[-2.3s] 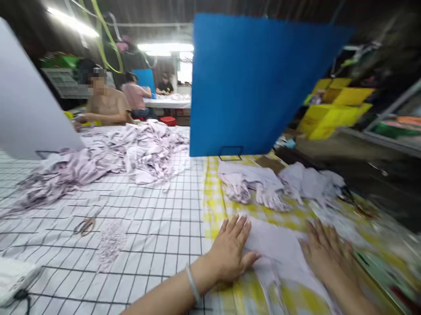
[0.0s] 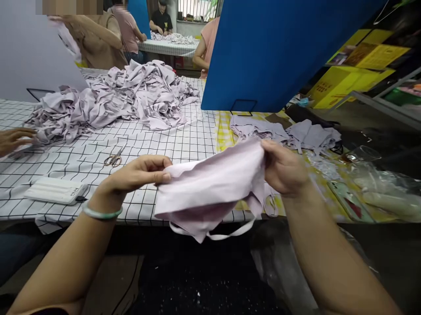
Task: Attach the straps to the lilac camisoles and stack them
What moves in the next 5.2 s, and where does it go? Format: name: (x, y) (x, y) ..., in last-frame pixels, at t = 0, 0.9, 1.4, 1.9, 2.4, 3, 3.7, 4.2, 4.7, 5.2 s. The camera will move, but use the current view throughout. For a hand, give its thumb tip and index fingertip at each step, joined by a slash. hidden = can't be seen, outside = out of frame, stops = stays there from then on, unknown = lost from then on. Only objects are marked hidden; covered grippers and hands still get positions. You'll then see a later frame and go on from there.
lilac camisole with straps: (212, 189) (214, 190) (203, 181) (200, 178) (199, 184) (199, 189) (198, 188) (201, 190) (198, 185) (195, 186)
left hand: (172, 177)/(168, 178) (160, 199)/(175, 190) (165, 187)/(169, 165) (156, 170)/(158, 155) (169, 187)/(160, 168) (169, 175)/(161, 162) (224, 206)/(234, 204) (238, 218)/(240, 221) (235, 218)/(239, 223) (232, 204)/(236, 200)
right hand: (259, 141)/(257, 147) (262, 185)/(268, 189) (241, 180)/(241, 177) (245, 170)/(249, 170) (238, 189)/(239, 187) (231, 177)/(231, 170) unknown

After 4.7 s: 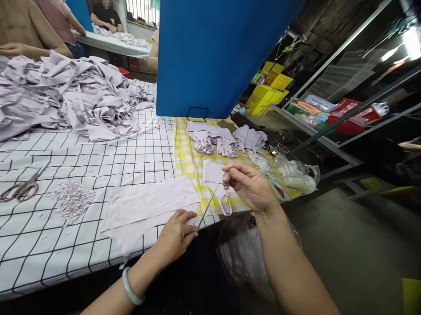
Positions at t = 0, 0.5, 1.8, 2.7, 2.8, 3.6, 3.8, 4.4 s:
left hand: (196, 231)/(200, 235) (190, 218)/(194, 213) (196, 195)/(196, 199) (201, 201)/(200, 201) (202, 201)/(201, 200) (203, 200)/(201, 201) (202, 205)/(201, 205) (197, 213)/(200, 208)
right hand: (230, 172)/(223, 171) (201, 173)/(199, 172) (198, 188)/(203, 194) (206, 192)/(209, 198) (206, 193)/(210, 198) (206, 193)/(209, 199) (211, 192)/(214, 197) (212, 194)/(215, 198)

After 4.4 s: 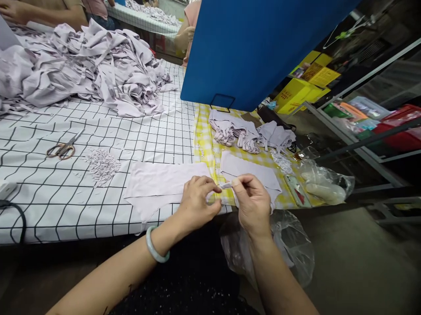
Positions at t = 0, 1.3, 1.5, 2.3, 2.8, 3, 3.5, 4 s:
left hand: (215, 197)/(219, 193) (201, 211)/(212, 205) (204, 213)/(211, 209) (211, 214)/(212, 214) (209, 215)/(210, 215) (208, 215)/(210, 214) (209, 215)/(211, 215) (209, 214)/(214, 210)
right hand: (236, 181)/(237, 186) (229, 236)/(224, 228) (240, 252)/(235, 241) (243, 164)/(243, 171) (209, 205)/(210, 211) (205, 204)/(208, 207) (221, 181)/(214, 181) (246, 179)/(245, 177)

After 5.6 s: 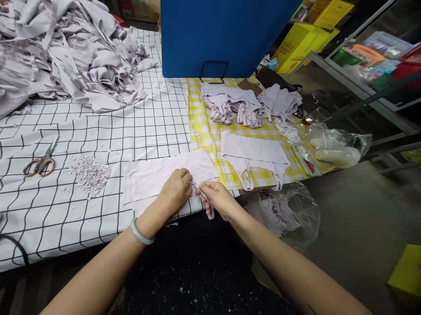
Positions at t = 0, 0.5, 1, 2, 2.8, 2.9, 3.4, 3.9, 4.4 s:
lilac camisole with straps: (169, 178) (168, 177) (167, 176) (167, 175) (170, 181) (176, 183) (175, 181) (176, 178) (169, 190)
left hand: (187, 182)/(191, 184) (188, 180)/(191, 185) (187, 178)/(189, 182) (187, 177)/(190, 182) (199, 177)/(204, 163) (186, 172)/(191, 160) (139, 231)/(157, 225) (146, 228)/(156, 227) (154, 229)/(160, 226)
right hand: (198, 188)/(197, 192) (198, 183)/(197, 187) (197, 178)/(195, 183) (192, 178)/(193, 185) (211, 217)/(210, 214) (219, 222)/(219, 214) (140, 249)/(141, 247) (151, 248)/(151, 245) (205, 275)/(202, 274)

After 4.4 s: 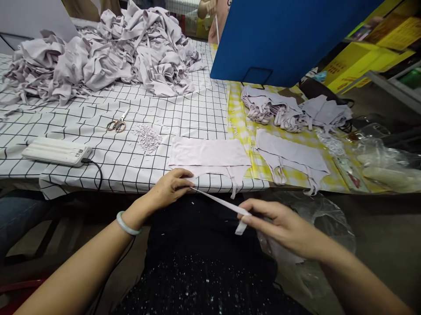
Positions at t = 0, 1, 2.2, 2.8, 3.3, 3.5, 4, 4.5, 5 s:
left hand: (191, 187)/(195, 186) (211, 177)/(215, 179) (195, 181)/(199, 175) (212, 185)/(216, 190) (200, 185)/(206, 183) (194, 182)/(197, 167) (188, 171)/(194, 161) (193, 177)/(194, 179) (194, 162)/(195, 168)
right hand: (242, 216)/(235, 220) (211, 155)/(207, 162) (205, 212)/(203, 209) (222, 178)/(220, 178) (202, 174)/(201, 179) (220, 154)/(216, 162) (193, 160)/(189, 169) (204, 130)/(202, 139) (191, 170)/(185, 190)

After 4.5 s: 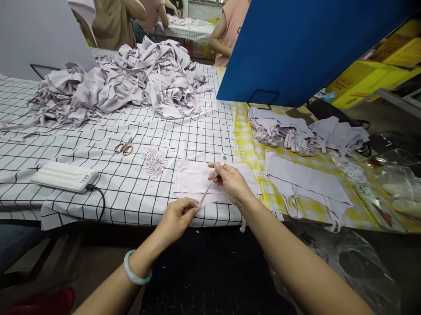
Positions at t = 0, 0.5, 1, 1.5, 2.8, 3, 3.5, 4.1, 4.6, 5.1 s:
lilac camisole with straps: (212, 182) (216, 187) (218, 191) (217, 184) (216, 179) (217, 180) (216, 187) (217, 189) (215, 193) (220, 193)
left hand: (200, 210)/(201, 210) (202, 202)/(203, 208) (205, 216)/(202, 218) (199, 197)/(207, 195) (200, 185)/(202, 189) (198, 185)/(202, 188) (207, 189)/(210, 174) stops
right hand: (213, 160)/(209, 166) (199, 209)/(192, 232) (198, 221)/(198, 242) (212, 199)/(211, 207) (203, 188)/(205, 190) (205, 188)/(203, 195) (207, 240)/(205, 242) (239, 218)/(239, 235) (223, 225)/(230, 242) (209, 245)/(217, 261)

